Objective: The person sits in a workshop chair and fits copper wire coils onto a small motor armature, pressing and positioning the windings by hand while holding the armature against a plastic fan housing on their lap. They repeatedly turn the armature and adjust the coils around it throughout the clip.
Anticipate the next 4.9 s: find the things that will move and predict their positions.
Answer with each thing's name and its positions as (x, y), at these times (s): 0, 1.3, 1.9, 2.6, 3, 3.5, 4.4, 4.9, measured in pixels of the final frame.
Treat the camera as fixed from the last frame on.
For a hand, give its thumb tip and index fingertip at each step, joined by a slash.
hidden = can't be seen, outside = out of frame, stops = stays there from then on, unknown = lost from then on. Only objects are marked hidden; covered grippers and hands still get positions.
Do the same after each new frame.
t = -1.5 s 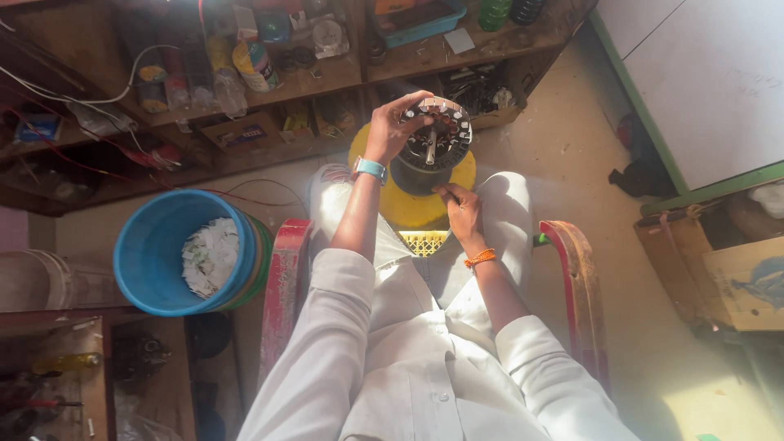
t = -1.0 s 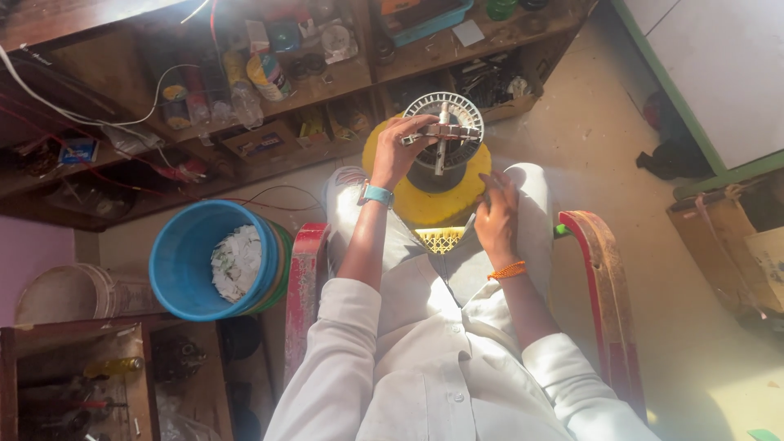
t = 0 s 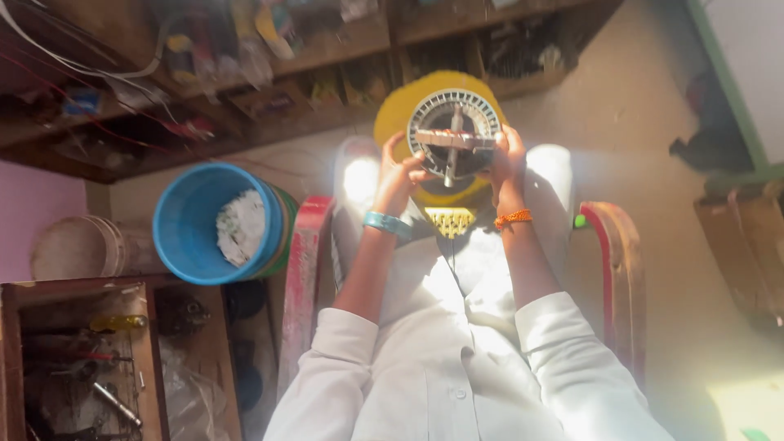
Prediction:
motor armature with copper windings and steel shaft: (454, 140) (475, 161) (479, 165) (473, 161) (467, 127) (474, 129) (475, 125) (467, 120)
round slotted fan housing: (454, 131) (464, 152) (469, 150) (463, 105) stops
left hand: (429, 142)/(408, 119) (402, 137)/(406, 129) (439, 179)/(430, 144) (438, 172)/(468, 134) (437, 134)/(450, 90) (473, 190)/(491, 167) (471, 142)/(467, 140) (466, 143)/(455, 121)
right hand: (500, 120)/(489, 113) (521, 142)/(502, 137) (531, 184)/(522, 178) (499, 195)/(490, 193) (491, 168)/(489, 174) (479, 198)/(479, 195) (492, 103)/(490, 98) (507, 119)/(508, 117)

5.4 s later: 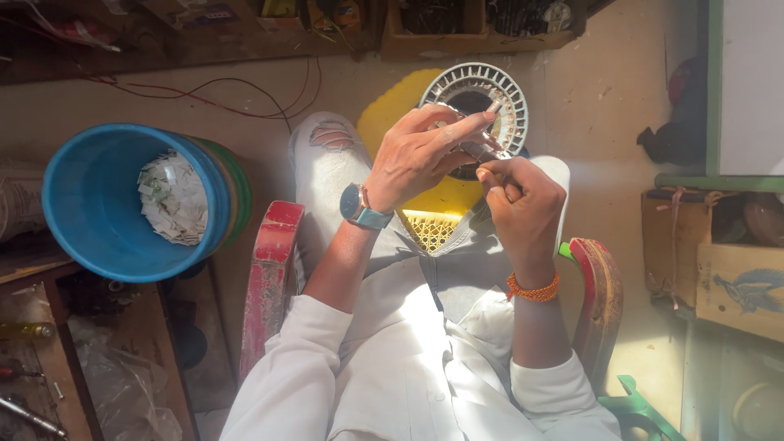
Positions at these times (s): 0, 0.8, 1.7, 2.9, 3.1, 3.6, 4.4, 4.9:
left hand: (473, 161)/(487, 113) (465, 172)/(468, 169) (468, 144)/(450, 132) (464, 154)/(455, 156) (465, 151)/(458, 155) (471, 158)/(469, 142) (473, 174)/(467, 170) (466, 142)/(458, 145)
right hand: (487, 176)/(489, 170) (470, 190)/(473, 181) (534, 135)/(533, 130) (486, 169)/(487, 164) (488, 116)/(492, 112) (514, 139)/(514, 138) (471, 193)/(472, 184) (486, 119)/(489, 115)

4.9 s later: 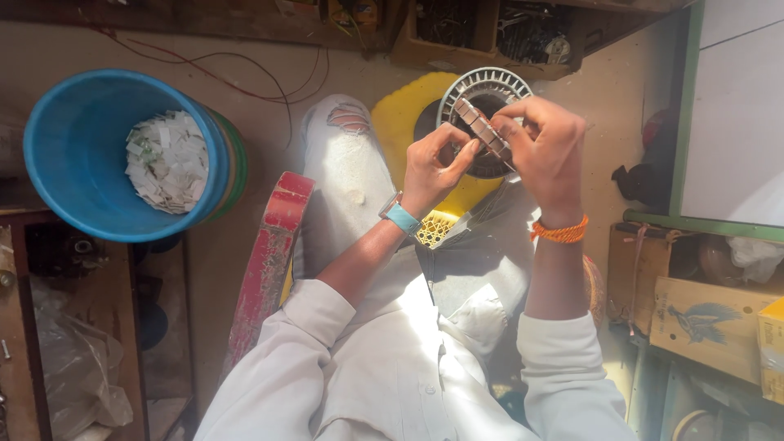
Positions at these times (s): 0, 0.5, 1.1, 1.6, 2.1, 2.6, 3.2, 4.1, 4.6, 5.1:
left hand: (474, 144)/(466, 147) (481, 152)/(472, 152) (494, 165)/(509, 129) (483, 172)/(495, 160) (468, 143)/(459, 150) (477, 147)/(467, 153) (478, 167)/(502, 126) (466, 179)/(477, 172) (470, 146)/(465, 150) (477, 148)/(471, 149)
right hand: (500, 122)/(502, 119) (521, 120)/(522, 117) (529, 168)/(532, 165) (486, 181)/(492, 182) (504, 147)/(509, 145) (524, 127)/(523, 122) (543, 175)/(548, 167) (467, 193)/(468, 183) (501, 118)/(497, 117) (517, 153)/(517, 153)

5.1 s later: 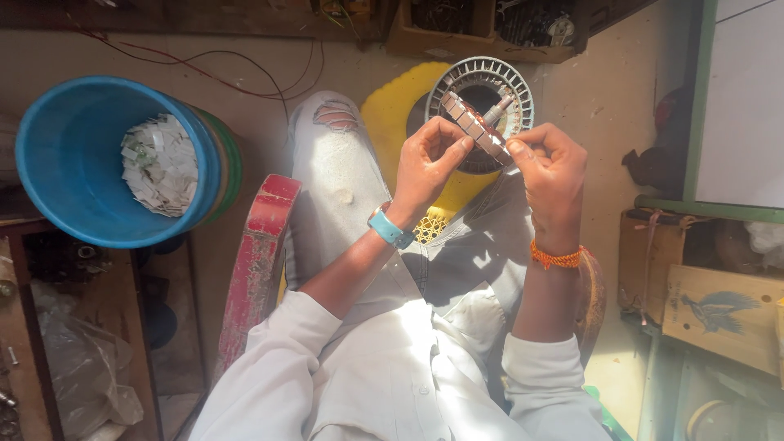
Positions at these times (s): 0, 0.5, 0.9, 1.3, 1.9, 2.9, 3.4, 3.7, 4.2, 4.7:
left hand: (471, 141)/(465, 142) (476, 157)/(505, 108) (479, 162)/(503, 116) (480, 165)/(481, 162) (471, 144)/(466, 144) (478, 156)/(492, 122) (474, 164)/(478, 157) (464, 141)/(451, 142) (467, 140)/(460, 139) (474, 169)/(484, 126)
right hand: (513, 145)/(513, 145) (511, 176)/(514, 170) (479, 183)/(484, 179) (472, 187)/(474, 178) (496, 112)/(491, 105) (498, 172)/(502, 165) (473, 176)/(477, 171) (484, 158)/(486, 153) (503, 115)/(502, 111) (525, 153)/(528, 150)

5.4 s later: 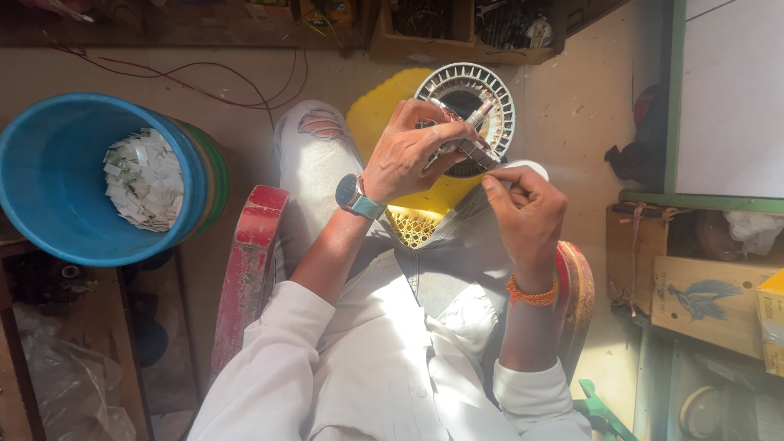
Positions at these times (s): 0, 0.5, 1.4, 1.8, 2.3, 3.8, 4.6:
left hand: (460, 161)/(471, 127) (455, 167)/(472, 158) (451, 145)/(444, 148) (456, 155)/(454, 137) (462, 158)/(467, 125) (450, 146)/(445, 148) (464, 160)/(477, 118)
right hand: (489, 181)/(492, 177) (459, 182)/(462, 174) (471, 117)/(470, 115) (494, 131)/(493, 128) (477, 176)/(482, 174) (464, 134)/(467, 126) (525, 142)/(524, 141)

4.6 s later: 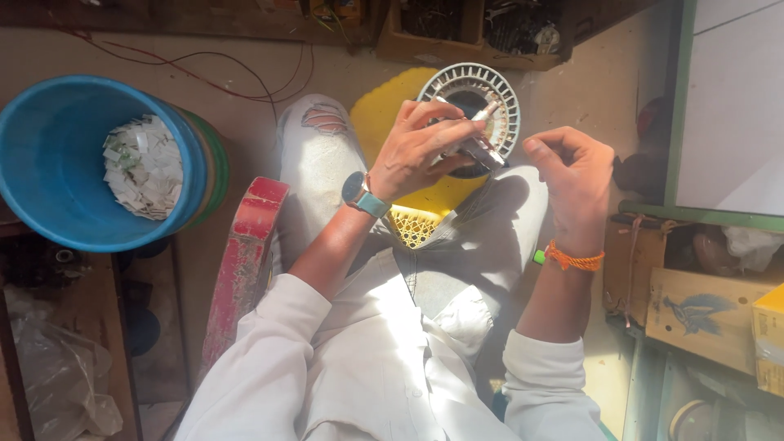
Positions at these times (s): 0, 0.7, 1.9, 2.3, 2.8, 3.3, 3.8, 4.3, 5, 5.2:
left hand: (466, 162)/(482, 120) (471, 163)/(479, 138) (460, 141)/(449, 135) (468, 161)/(481, 126) (471, 163)/(482, 144) (474, 173)/(478, 154) (456, 144)/(447, 146) (463, 143)/(452, 136) (471, 162)/(478, 132) (467, 168)/(478, 153)
right hand: (529, 146)/(528, 145) (460, 193)/(465, 188) (504, 128)/(502, 124) (503, 162)/(507, 157) (473, 177)/(476, 168) (460, 177)/(468, 177) (481, 135)/(480, 129) (503, 132)/(501, 126) (477, 177)/(481, 172) (460, 179)/(470, 179)

